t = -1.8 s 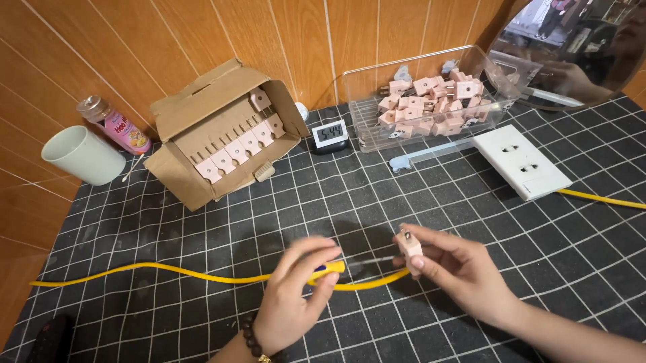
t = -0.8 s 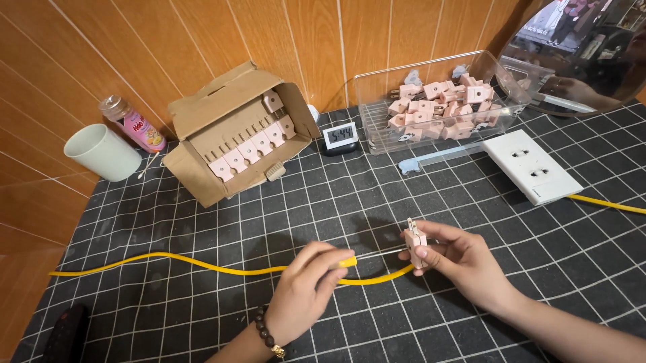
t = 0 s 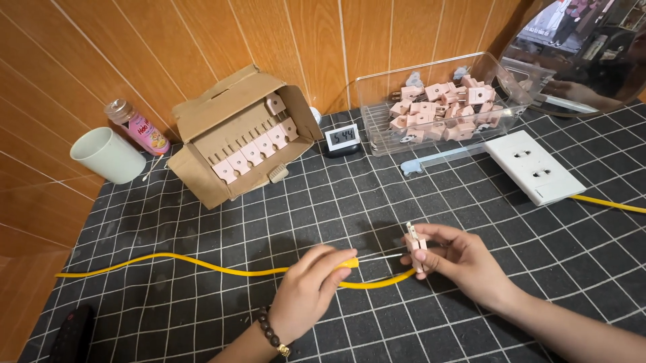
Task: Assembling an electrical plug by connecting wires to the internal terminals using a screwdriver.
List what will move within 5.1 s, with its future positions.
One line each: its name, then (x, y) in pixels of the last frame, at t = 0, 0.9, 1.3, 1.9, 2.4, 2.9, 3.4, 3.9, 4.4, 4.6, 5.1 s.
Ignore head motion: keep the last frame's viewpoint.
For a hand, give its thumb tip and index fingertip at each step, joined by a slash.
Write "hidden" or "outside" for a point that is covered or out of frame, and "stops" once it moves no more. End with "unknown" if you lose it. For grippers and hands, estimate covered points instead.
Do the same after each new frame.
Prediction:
yellow and blue screwdriver: (350, 262) (351, 269) (352, 266) (355, 260) (355, 259) (351, 270) (358, 315) (354, 313) (359, 319) (364, 319) (343, 253)
pink plug base shell: (421, 251) (423, 253) (426, 250) (429, 244) (430, 241) (442, 238) (433, 253) (449, 240) (465, 227) (472, 222) (472, 222)
pink plug cover shell: (413, 252) (414, 254) (415, 250) (417, 245) (417, 246) (425, 245) (414, 247) (429, 234) (444, 221) stops
metal plug prong: hidden hidden hidden hidden hidden hidden hidden (411, 223) (424, 240) stops
metal plug prong: hidden hidden hidden hidden hidden hidden hidden (404, 221) (417, 235) (415, 232) (410, 223)
left hand: (345, 270)/(354, 252) (336, 262)/(348, 257) (342, 262)/(352, 256) (353, 269)/(359, 252) (348, 262)/(355, 252) (347, 271)/(358, 250) (377, 289)/(370, 285) (375, 288)/(369, 282) (378, 295)/(373, 289) (387, 307)/(379, 287) (345, 265)/(345, 236)
right hand: (417, 259)/(406, 230) (418, 256)/(409, 234) (418, 255)/(411, 232) (421, 248)/(416, 228) (420, 246)/(420, 228) (423, 244)/(412, 232) (430, 231)/(396, 237) (442, 220)/(431, 214) (428, 239)/(419, 249) (420, 250)/(410, 246) (431, 237)/(423, 232)

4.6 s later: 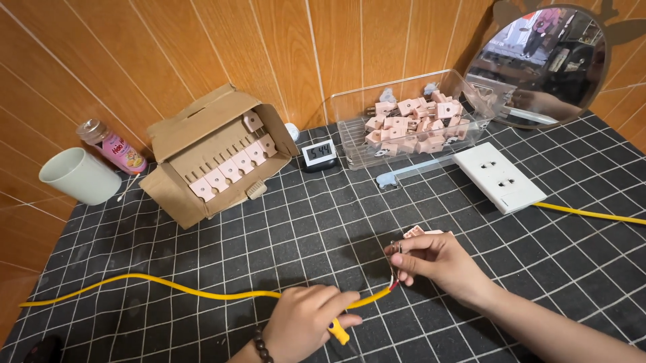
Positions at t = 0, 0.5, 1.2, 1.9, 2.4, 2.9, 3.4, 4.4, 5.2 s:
yellow and blue screwdriver: (340, 334) (318, 268) (325, 275) (330, 280) (329, 277) (331, 281) (329, 283) (343, 304) (327, 279)
metal plug prong: (398, 252) (398, 252) (399, 251) (397, 256) (396, 255) (395, 254) (394, 255) (399, 239) (376, 233)
metal plug prong: (388, 243) (384, 235) (389, 244) (389, 243) (389, 243) (387, 241) (386, 242) (386, 238) (396, 254)
left hand: (363, 321)/(354, 301) (320, 280)/(320, 251) (322, 281)/(334, 269) (327, 287)/(336, 271) (324, 281)/(331, 268) (323, 282)/(333, 273) (340, 299)/(331, 271) (343, 303)/(340, 295) (328, 286)/(328, 270)
right hand: (393, 262)/(384, 257) (405, 248)/(397, 243) (402, 255)/(390, 246) (398, 261)/(390, 253) (396, 263)/(388, 252) (397, 257)/(389, 247) (396, 254)/(387, 247) (406, 242)/(402, 237) (401, 250)/(392, 253)

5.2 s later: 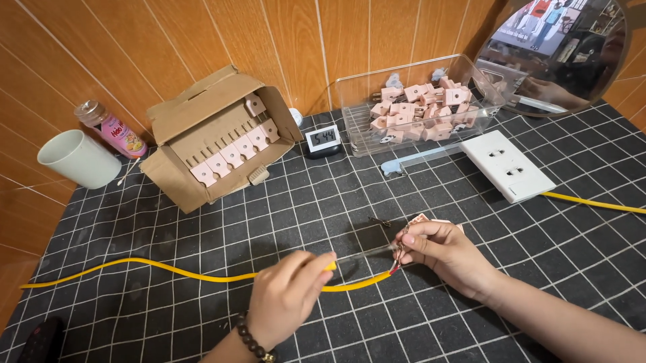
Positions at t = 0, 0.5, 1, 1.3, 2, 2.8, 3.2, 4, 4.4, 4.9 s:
yellow and blue screwdriver: (330, 266) (330, 266) (332, 269) (328, 268) (330, 272) (342, 291) (342, 291) (370, 356) (357, 334) (354, 327)
yellow cable with stripped end: (205, 277) (204, 278) (205, 277) (205, 278) (204, 277) (204, 278) (203, 277) (159, 247) stops
pink plug base shell: (447, 224) (447, 224) (447, 224) (447, 224) (447, 224) (447, 224) (447, 224) (447, 224) (441, 222) (434, 219)
metal plug prong: (400, 243) (401, 245) (401, 244) (401, 245) (399, 248) (402, 236) (401, 236) (382, 314) (369, 309) (366, 303)
left hand: (330, 273)/(331, 258) (330, 271)/(334, 258) (333, 276)/(337, 260) (332, 276)/(340, 261) (321, 270)/(330, 249) (341, 293)/(342, 280) (341, 287)/(337, 282) (380, 331)/(383, 323) (366, 312)/(365, 308) (356, 304)/(362, 303)
right hand: (405, 239)/(396, 241) (404, 246)/(396, 250) (403, 245)/(396, 249) (402, 246)/(396, 250) (400, 254)/(396, 253) (404, 240)/(397, 232) (406, 239)/(399, 240) (387, 328)/(376, 325) (416, 257)/(402, 223) (427, 232)/(418, 205)

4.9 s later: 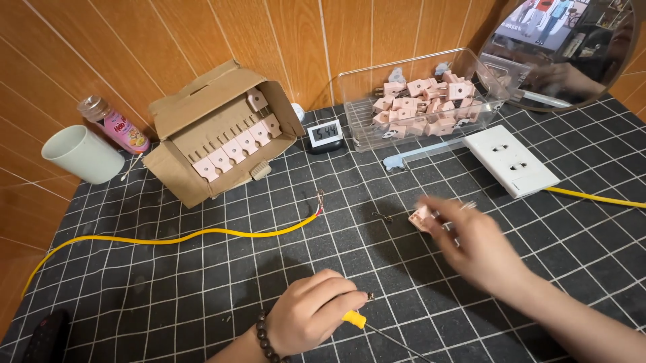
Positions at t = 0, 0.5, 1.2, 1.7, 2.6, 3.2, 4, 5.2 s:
yellow and blue screwdriver: (356, 320) (358, 328) (367, 329) (329, 279) (346, 279) stops
pink plug base shell: (436, 214) (386, 299) (387, 305) (403, 254) (411, 241) (409, 246) stops
metal plug prong: (368, 296) (375, 302) (378, 304) (389, 247) (396, 232) (392, 235) stops
left hand: (358, 297)/(364, 296) (357, 304)/(368, 303) (365, 311)/(372, 304) (349, 288)/(345, 259) (342, 287)/(347, 268) (344, 288)/(349, 273) (348, 293)/(341, 254) (339, 282)/(355, 271)
right hand: (430, 227)/(420, 200) (374, 321)/(379, 330) (373, 325)/(386, 333) (390, 267)/(381, 264) (399, 246)/(414, 264) (398, 253)/(391, 245) (396, 252)/(412, 265) (396, 253)/(410, 267)

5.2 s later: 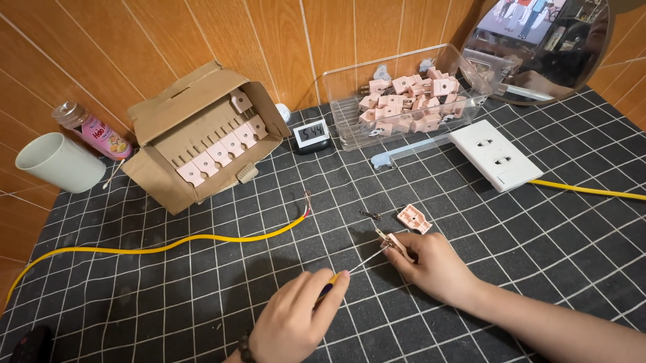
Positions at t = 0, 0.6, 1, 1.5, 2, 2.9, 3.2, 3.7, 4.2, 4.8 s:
yellow and blue screwdriver: (334, 279) (314, 249) (299, 261) (317, 298) (320, 323) (323, 269) (328, 281) stops
pink plug base shell: (398, 246) (403, 218) (394, 229) (382, 265) (374, 294) (393, 241) (394, 239) (395, 239) (395, 240) (391, 243)
metal plug prong: (369, 215) (369, 215) (360, 241) (347, 277) (358, 293) (379, 232) (380, 232) (383, 228) (381, 230) (378, 235)
metal plug prong: (382, 235) (403, 198) (392, 210) (375, 244) (359, 278) (385, 229) (388, 228) (390, 224) (388, 226) (383, 231)
left hand: (329, 283)/(344, 272) (317, 257)/(321, 237) (323, 263)/(313, 262) (337, 280)/(343, 271) (342, 295)/(355, 287) (325, 281)/(327, 257) (324, 285)/(331, 270) (314, 275)/(333, 270) (317, 274)/(331, 275) (336, 290)/(338, 285)
right hand: (385, 251)/(400, 264) (403, 210)/(381, 219) (394, 225)/(369, 225) (378, 264)/(351, 273) (367, 289)/(360, 312) (385, 248)/(389, 267) (386, 246)/(388, 265) (389, 246)/(389, 263) (388, 248)/(389, 263) (382, 251)/(389, 271)

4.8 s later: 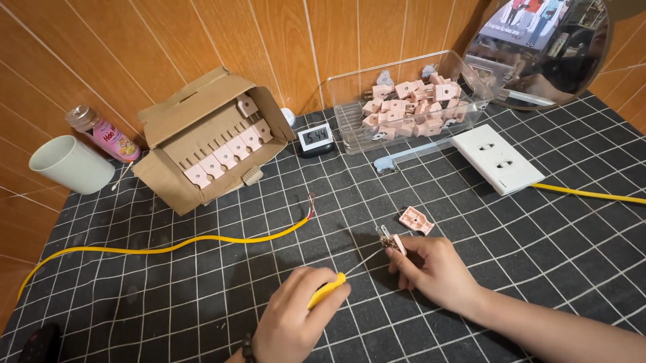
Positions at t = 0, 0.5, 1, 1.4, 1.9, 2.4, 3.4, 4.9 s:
yellow and blue screwdriver: (336, 281) (335, 280) (333, 277) (319, 248) (308, 243) stops
pink plug base shell: (396, 245) (396, 245) (396, 241) (426, 199) (384, 269) (394, 249) (378, 271) (384, 196)
pink plug cover shell: (416, 220) (416, 220) (416, 220) (416, 220) (352, 288) (344, 284) (362, 288) (380, 194)
metal plug prong: (383, 237) (382, 237) (382, 235) (413, 193) (367, 262) (378, 236) (367, 259) hidden
metal plug prong: (388, 233) (387, 234) (388, 231) (419, 188) (374, 254) (386, 230) (376, 254) hidden
left hand: (341, 290)/(344, 285) (338, 290)/(331, 263) (322, 278)/(344, 270) (291, 275)/(325, 253) (359, 304)/(359, 279) (352, 302)/(345, 291) (365, 306)/(354, 271) (292, 249)/(297, 233)
right hand: (387, 252)/(394, 273) (388, 253)/(395, 274) (392, 249)/(397, 269) (420, 205)/(417, 209) (379, 272)/(364, 277) (388, 247)/(372, 258) (375, 278)/(355, 276) (382, 202)/(378, 181)

